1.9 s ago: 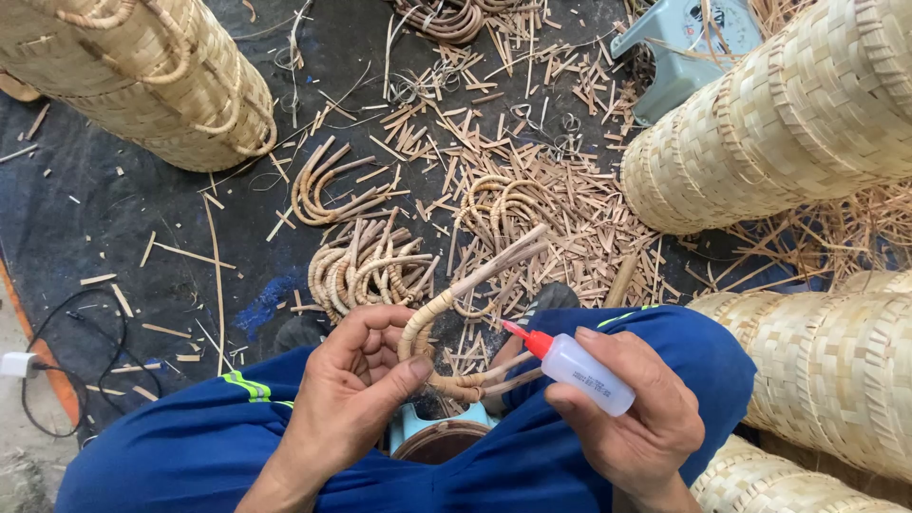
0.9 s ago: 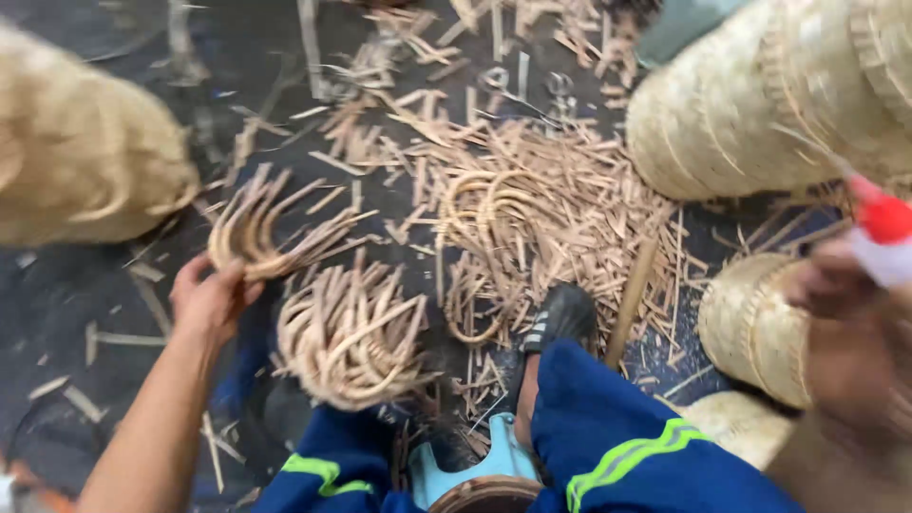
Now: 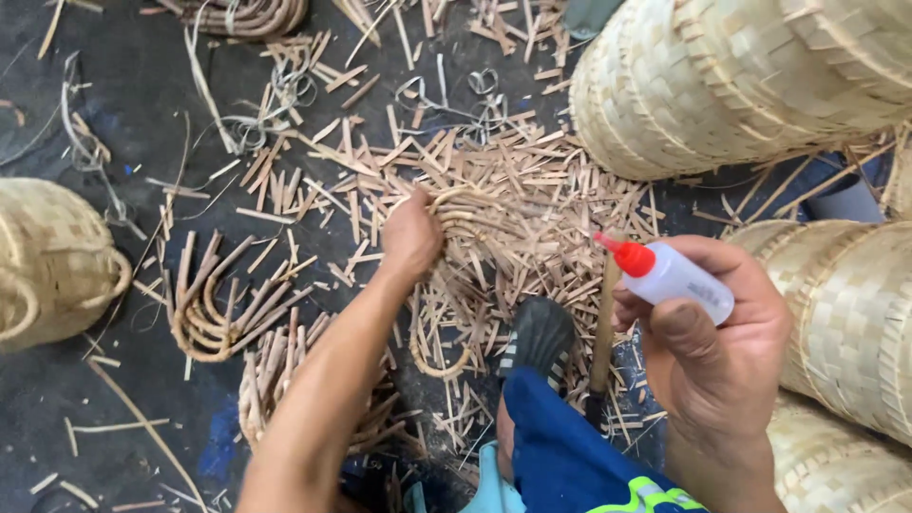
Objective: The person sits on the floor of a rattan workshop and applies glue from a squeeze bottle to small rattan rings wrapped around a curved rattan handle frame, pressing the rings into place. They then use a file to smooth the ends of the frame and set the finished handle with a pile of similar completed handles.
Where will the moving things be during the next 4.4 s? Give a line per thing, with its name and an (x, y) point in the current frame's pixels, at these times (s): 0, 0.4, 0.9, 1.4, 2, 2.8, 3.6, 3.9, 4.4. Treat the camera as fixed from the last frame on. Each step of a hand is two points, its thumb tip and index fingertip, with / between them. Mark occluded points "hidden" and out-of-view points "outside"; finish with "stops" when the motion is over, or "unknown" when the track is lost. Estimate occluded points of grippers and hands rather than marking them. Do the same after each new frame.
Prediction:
glue squeeze bottle with red cap: (673, 282) (665, 279) (658, 274) (685, 296) outside outside outside outside outside
pair of U-shaped wrapped rattan handles: (447, 208) (437, 217) (451, 238) (388, 280) (232, 506) outside outside outside outside
left hand: (429, 215)/(432, 205) (429, 222)/(419, 210) (450, 234)/(437, 240) (374, 263)/(370, 257) outside/(214, 466) outside outside outside outside
right hand: (684, 318)/(667, 258) (670, 314)/(650, 256) (662, 300)/(650, 252) (696, 335)/(668, 272) outside outside outside outside outside

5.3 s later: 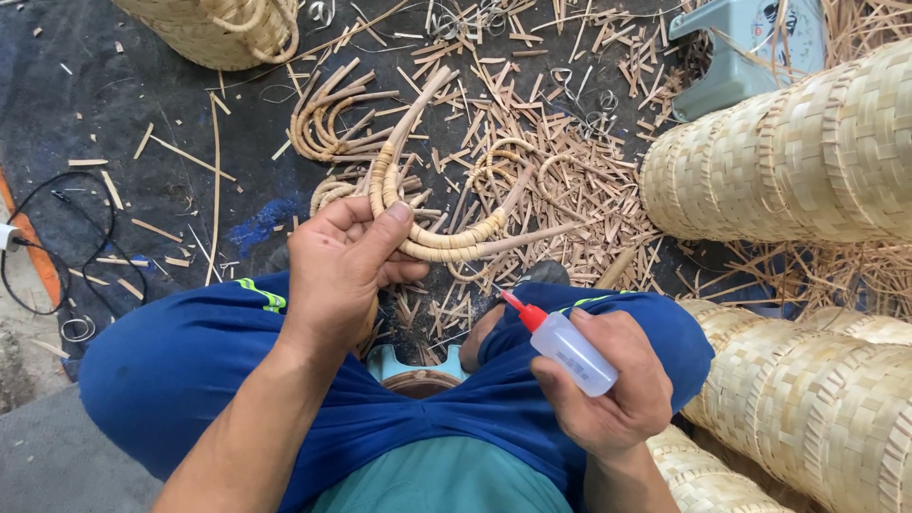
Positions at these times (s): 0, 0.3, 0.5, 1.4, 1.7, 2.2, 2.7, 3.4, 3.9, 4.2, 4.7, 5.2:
glue squeeze bottle with red cap: (571, 352) (569, 351) (567, 351) (593, 346) (592, 346) (591, 346) (635, 333) (632, 336) (646, 346) (611, 332) stops
pair of U-shaped wrapped rattan handles: (406, 239) (407, 240) (406, 242) (409, 241) (409, 241) (406, 241) (421, 249) (424, 252) (443, 270) (459, 299) stops
left hand: (400, 208)/(410, 207) (398, 208)/(411, 205) (398, 209)/(411, 206) (398, 210)/(411, 207) (397, 210)/(410, 207) (396, 212)/(408, 209) (415, 223)/(421, 204) (418, 226)/(425, 207) (440, 253)/(446, 232) (460, 279)/(471, 268) (467, 291)/(478, 279) (465, 290)/(475, 277)
right hand: (533, 357)/(583, 316) (530, 357)/(579, 318) (527, 356)/(577, 318) (558, 352)/(604, 313) (554, 351)/(602, 313) (553, 354)/(601, 314) (606, 338)/(651, 304) (597, 341)/(643, 304) (615, 347)/(659, 311) (580, 339)/(631, 300) (570, 336)/(618, 297) (567, 337)/(616, 299)

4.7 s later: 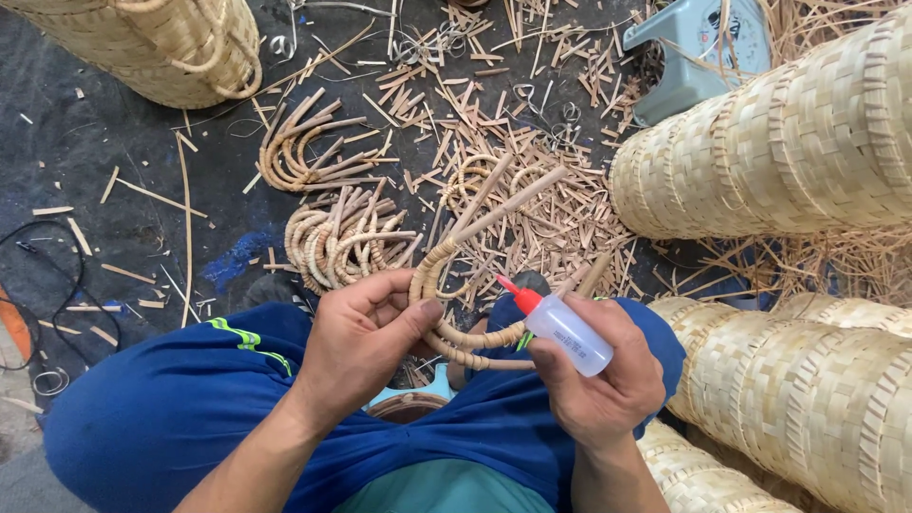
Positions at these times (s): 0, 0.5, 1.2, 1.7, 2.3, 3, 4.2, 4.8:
glue squeeze bottle with red cap: (567, 333) (568, 335) (586, 350) (572, 340) (551, 328) (554, 331) (695, 254) (673, 245)
pair of U-shaped wrapped rattan handles: (432, 322) (431, 320) (393, 278) (406, 278) (412, 281) (412, 281) (243, 150) (249, 142)
left hand: (434, 305)/(445, 291) (432, 303)/(443, 290) (398, 280)/(385, 259) (393, 285)/(398, 275) (392, 288)/(402, 272) (392, 285)/(400, 275) (238, 145)/(215, 145) (474, 141)/(467, 150)
right hand: (535, 341)/(579, 298) (533, 342)/(576, 301) (559, 361)/(597, 316) (542, 352)/(589, 307) (518, 340)/(558, 295) (523, 341)/(561, 297) (700, 267)/(692, 263) (678, 250)/(670, 250)

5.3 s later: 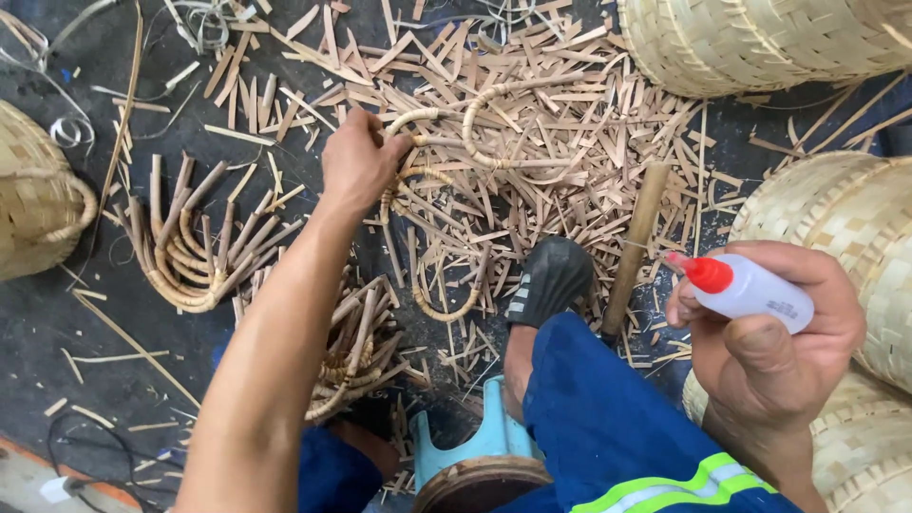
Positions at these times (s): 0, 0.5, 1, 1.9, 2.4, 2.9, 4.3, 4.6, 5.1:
glue squeeze bottle with red cap: (750, 292) (749, 293) (755, 292) outside outside outside outside outside outside
U-shaped wrapped rattan handle: (390, 131) (300, 110) (477, 136) (202, 481) outside outside outside outside outside
U-shaped wrapped rattan handle: (469, 128) (469, 128) (485, 127) outside outside outside outside outside outside
left hand: (406, 138)/(381, 137) (303, 112)/(302, 107) (488, 141)/(465, 126) outside outside outside outside outside outside
right hand: (762, 335)/(745, 274) (766, 337)/(749, 267) (775, 335)/(747, 273) outside outside outside outside outside outside

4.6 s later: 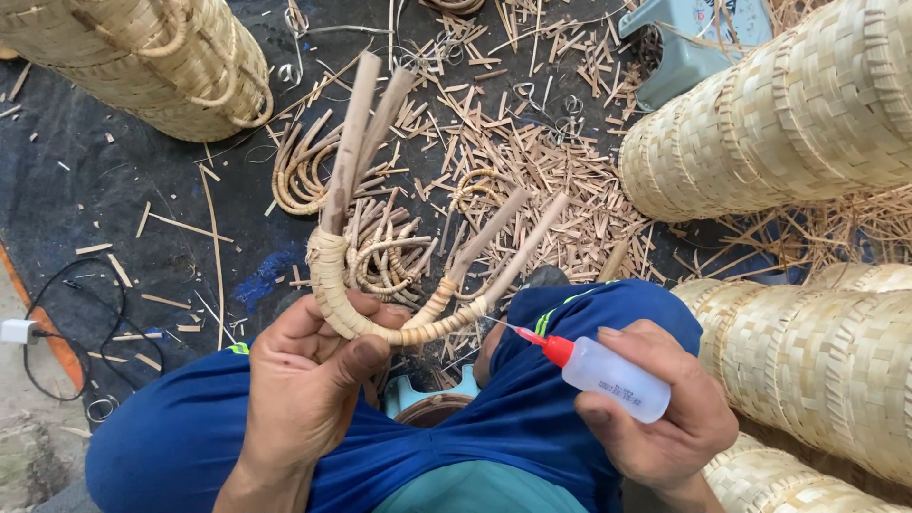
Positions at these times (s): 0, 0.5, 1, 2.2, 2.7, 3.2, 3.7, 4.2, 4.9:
glue squeeze bottle with red cap: (613, 378) (600, 378) (627, 348) (584, 332) (583, 336) (588, 334) (590, 334) (587, 339) (552, 320)
U-shaped wrapped rattan handle: (359, 328) (371, 339) (378, 323) (417, 336) (418, 337) (418, 337) (417, 337) (418, 337) (430, 313)
U-shaped wrapped rattan handle: (359, 316) (357, 327) (371, 315) (400, 319) (400, 319) (400, 320) (398, 320) (399, 319) (421, 307)
left hand: (374, 340)/(371, 302) (397, 358)/(388, 317) (390, 335)/(380, 295) (417, 338)/(423, 304) (419, 340)/(425, 307) (419, 340)/(425, 309) (418, 340)/(424, 309) (419, 339)/(425, 308) (441, 335)/(430, 301)
right hand: (586, 402)/(616, 333) (569, 394)/(608, 335) (604, 376)/(624, 316) (556, 354)/(590, 300) (558, 356)/(592, 302) (562, 355)/(595, 300) (563, 352)/(594, 301) (557, 353)/(591, 306) (565, 350)/(554, 284)

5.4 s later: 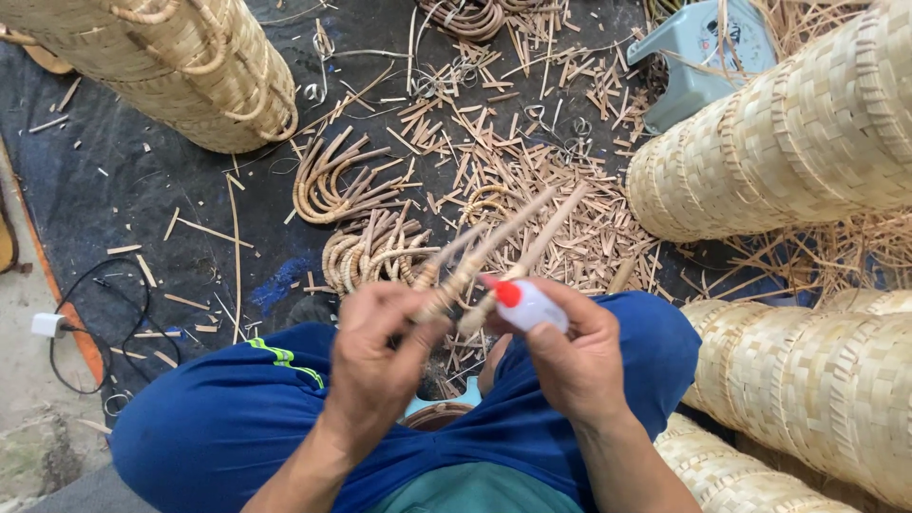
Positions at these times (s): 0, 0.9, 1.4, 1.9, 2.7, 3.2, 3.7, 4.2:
glue squeeze bottle with red cap: (529, 306) (603, 280) (525, 295) (489, 314) (626, 353) (604, 360) (595, 361) (592, 363)
U-shaped wrapped rattan handle: (473, 319) (552, 313) (488, 331) (473, 317) (369, 303) stops
U-shaped wrapped rattan handle: (425, 308) (409, 293) (460, 321) (455, 319) (383, 290) stops
left hand: (453, 330)/(446, 298) (412, 306)/(386, 271) (474, 344)/(472, 317) (484, 348)/(470, 297) (389, 297)/(389, 259) (386, 301)/(388, 264) (393, 306)/(389, 269) (395, 307)/(390, 270)
right hand: (532, 333)/(512, 288) (611, 304)/(599, 258) (525, 321)/(519, 272) (492, 342)/(484, 292) (627, 381)/(623, 320) (585, 381)/(617, 324) (563, 379)/(606, 325) (558, 377)/(601, 327)

